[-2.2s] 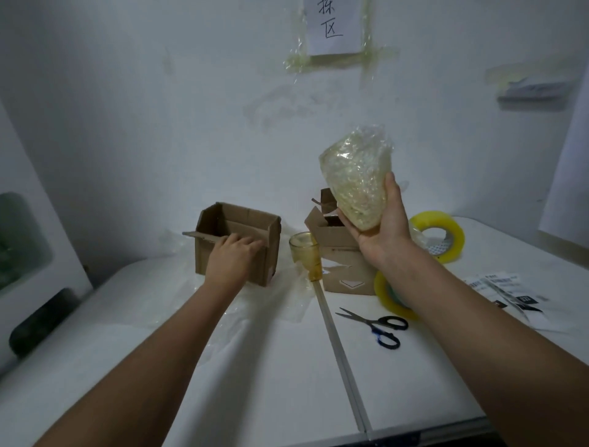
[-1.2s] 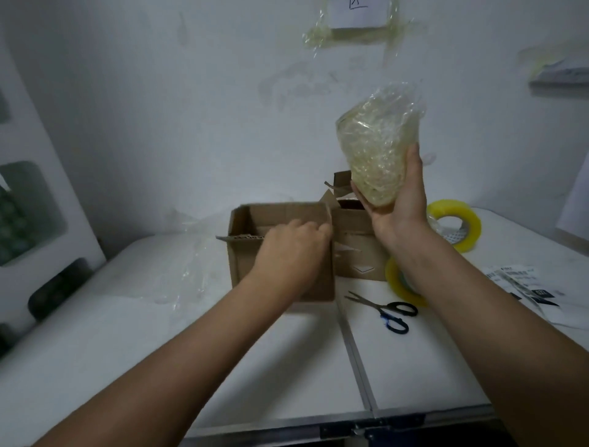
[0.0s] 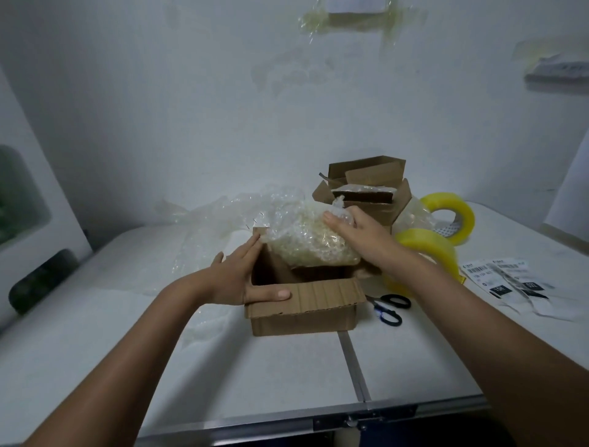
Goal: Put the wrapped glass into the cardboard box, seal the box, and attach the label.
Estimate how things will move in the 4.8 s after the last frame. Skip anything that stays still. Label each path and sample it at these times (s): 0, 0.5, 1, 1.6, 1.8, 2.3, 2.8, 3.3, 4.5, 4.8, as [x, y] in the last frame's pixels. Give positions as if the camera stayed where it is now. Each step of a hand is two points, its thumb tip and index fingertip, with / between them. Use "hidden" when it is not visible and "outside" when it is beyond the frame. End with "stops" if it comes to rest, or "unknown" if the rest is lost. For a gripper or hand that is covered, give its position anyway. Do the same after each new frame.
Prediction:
bubble-wrapped glass: [311, 238] [294, 262] [277, 277] [280, 274] [279, 275] [298, 266] [298, 266] [298, 266] hidden hidden
small bubble wrap sheet: [216, 300] [216, 300] [216, 300] [216, 300] [208, 292] [196, 190] [276, 114] [297, 116] [299, 245] [299, 255]
left hand: [287, 294]/[271, 233] [291, 292]/[277, 231] [283, 294]/[281, 272] [216, 232]/[213, 229] [217, 322]/[221, 290] [193, 179]/[208, 168] [257, 95]/[265, 83] [274, 91]/[278, 100] [262, 252]/[278, 261] [264, 247]/[273, 239]
right hand: [323, 211]/[327, 219] [315, 270]/[299, 241] [278, 274]/[269, 273] [284, 274]/[277, 269] [283, 273]/[277, 268] [279, 236]/[283, 206] [279, 193]/[309, 156] [280, 179]/[287, 168] [329, 246]/[327, 227] [341, 258]/[337, 257]

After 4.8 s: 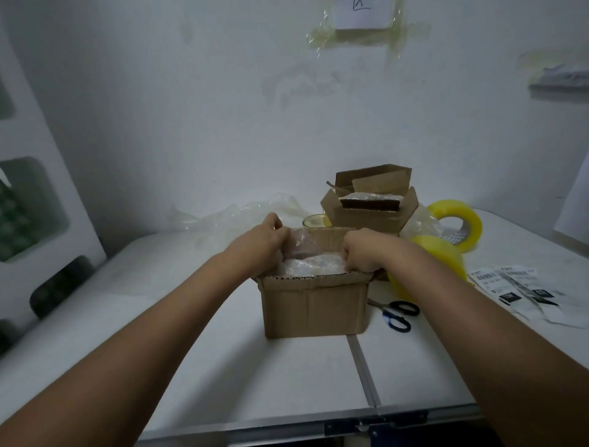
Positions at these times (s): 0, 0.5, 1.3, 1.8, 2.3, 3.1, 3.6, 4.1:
small bubble wrap sheet: [310, 261] [312, 267] [310, 271] [319, 274] [326, 270] [317, 269] hidden hidden
left hand: [275, 254]/[283, 246] [275, 258]/[285, 244] [271, 266]/[286, 249] [326, 271]/[324, 260] [326, 277]/[324, 268] [320, 302]/[313, 276] [321, 276]/[319, 241] [333, 284]/[328, 259]
right hand: [349, 264]/[346, 264] [335, 260]/[337, 254] [314, 261]/[315, 256] [322, 273]/[321, 271] [329, 262]/[320, 263] [327, 237]/[321, 241] [351, 227]/[340, 234] [347, 250]/[334, 248]

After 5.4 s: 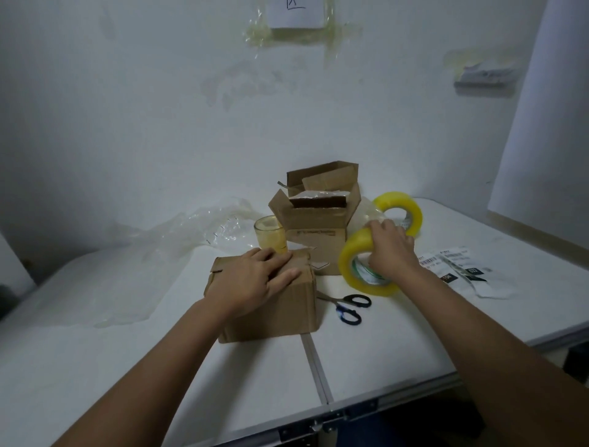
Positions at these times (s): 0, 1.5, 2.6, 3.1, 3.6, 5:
yellow tape roll with green-printed core: [373, 263] [279, 233] [296, 240] [298, 240] [292, 239] [250, 245]
left hand: [294, 268]/[293, 248] [218, 222]/[246, 244] [257, 187]/[252, 198] [251, 172]/[246, 185] [248, 287]/[257, 254] [174, 196]/[209, 235]
right hand: [368, 253]/[370, 226] [302, 230]/[298, 197] [265, 196]/[269, 201] [268, 192]/[264, 201] [265, 191]/[264, 195] [212, 230]/[222, 229]

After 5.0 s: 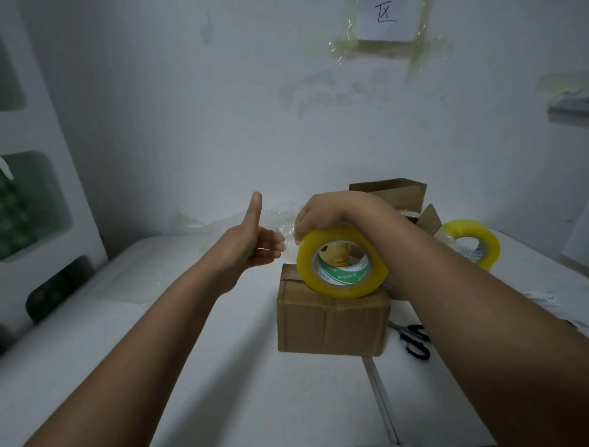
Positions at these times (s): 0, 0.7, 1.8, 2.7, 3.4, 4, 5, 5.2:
yellow tape roll with green-printed core: [341, 261] [339, 257] [343, 256] [343, 256] [333, 253] [324, 256] [326, 254] [324, 249]
left hand: [264, 199]/[286, 241] [291, 253]/[295, 265] [289, 269]/[290, 267] [268, 262]/[280, 262] [259, 274]/[263, 281] [276, 293]/[280, 290] [318, 301]/[314, 259] [315, 301]/[309, 261]
right hand: [293, 237]/[298, 236] [293, 215]/[317, 205] [301, 215]/[324, 211] [301, 217]/[323, 210] [295, 212]/[318, 208] [280, 219]/[308, 220] [289, 205]/[313, 208] [321, 203]/[324, 226]

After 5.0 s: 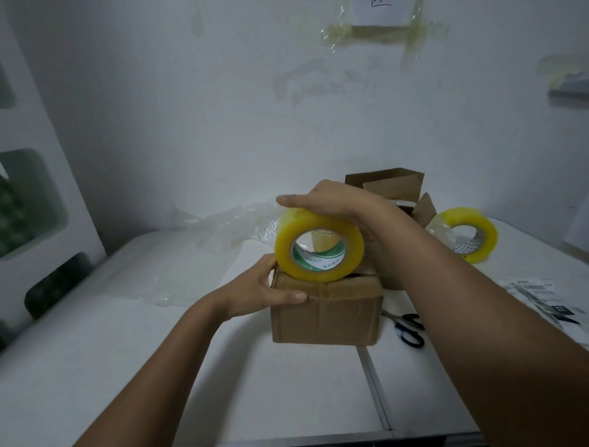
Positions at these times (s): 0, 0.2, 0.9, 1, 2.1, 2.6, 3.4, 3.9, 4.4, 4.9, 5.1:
small brown cardboard box: [327, 305] [326, 304] [330, 306] [331, 305] [352, 306] [327, 309] [326, 311] [326, 311] [311, 302] [301, 291] [301, 286]
yellow tape roll with green-printed core: [318, 245] [317, 240] [348, 244] [372, 245] [453, 263] [438, 279] [435, 318] [432, 319] [408, 334] [384, 340] [377, 337]
left hand: [310, 291]/[306, 250] [307, 291]/[302, 252] [316, 293]/[310, 256] [314, 294]/[307, 256] [354, 298]/[333, 269] [324, 305]/[327, 268] [322, 307]/[328, 272] [325, 298]/[326, 269] [317, 261]/[309, 256] [330, 271]/[317, 254] [333, 258]/[314, 245]
right hand: [279, 196]/[305, 199] [311, 193]/[316, 217] [329, 189]/[338, 209] [342, 187]/[356, 210] [388, 229]/[426, 226] [373, 244]/[399, 236] [370, 274]/[396, 266] [374, 276]/[404, 271] [363, 275]/[373, 275] [345, 276]/[344, 288] [361, 292]/[351, 299]

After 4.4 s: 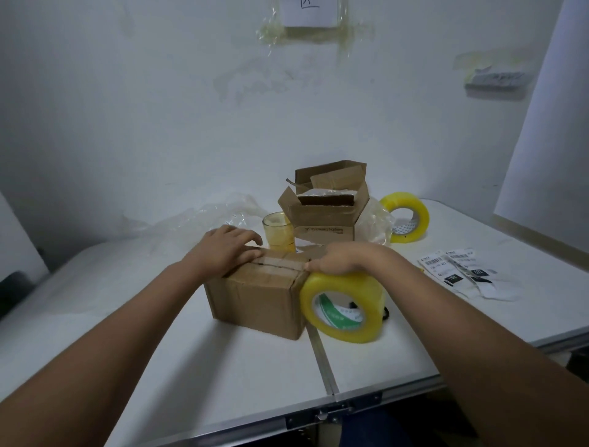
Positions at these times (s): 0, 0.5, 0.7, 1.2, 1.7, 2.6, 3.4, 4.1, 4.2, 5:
small brown cardboard box: [260, 291] [251, 281] [252, 276] [249, 276] [255, 269] [272, 268] [269, 260] stops
yellow tape roll with green-printed core: [342, 306] [318, 313] [310, 311] [316, 325] [304, 321] [304, 321] [292, 324] [262, 335] stops
black-handled scissors: [384, 313] [384, 313] [384, 313] [384, 313] [358, 304] [292, 238] [256, 249] [262, 248] [260, 247] [304, 263]
left hand: [263, 252]/[258, 249] [275, 260]/[267, 246] [278, 247]/[264, 238] [286, 265]/[259, 238] [283, 273]/[269, 239] [281, 279]/[287, 243] [300, 292]/[288, 280] [271, 286]/[279, 287] [269, 285]/[279, 287] [268, 281]/[281, 290]
right hand: [305, 260]/[318, 259] [285, 262]/[290, 274] [301, 275]/[296, 283] [293, 269]/[303, 289] [356, 307]/[365, 287] [302, 255]/[294, 238] [278, 261]/[270, 241] [275, 261]/[271, 238] [274, 260]/[271, 239] [306, 268]/[316, 271]

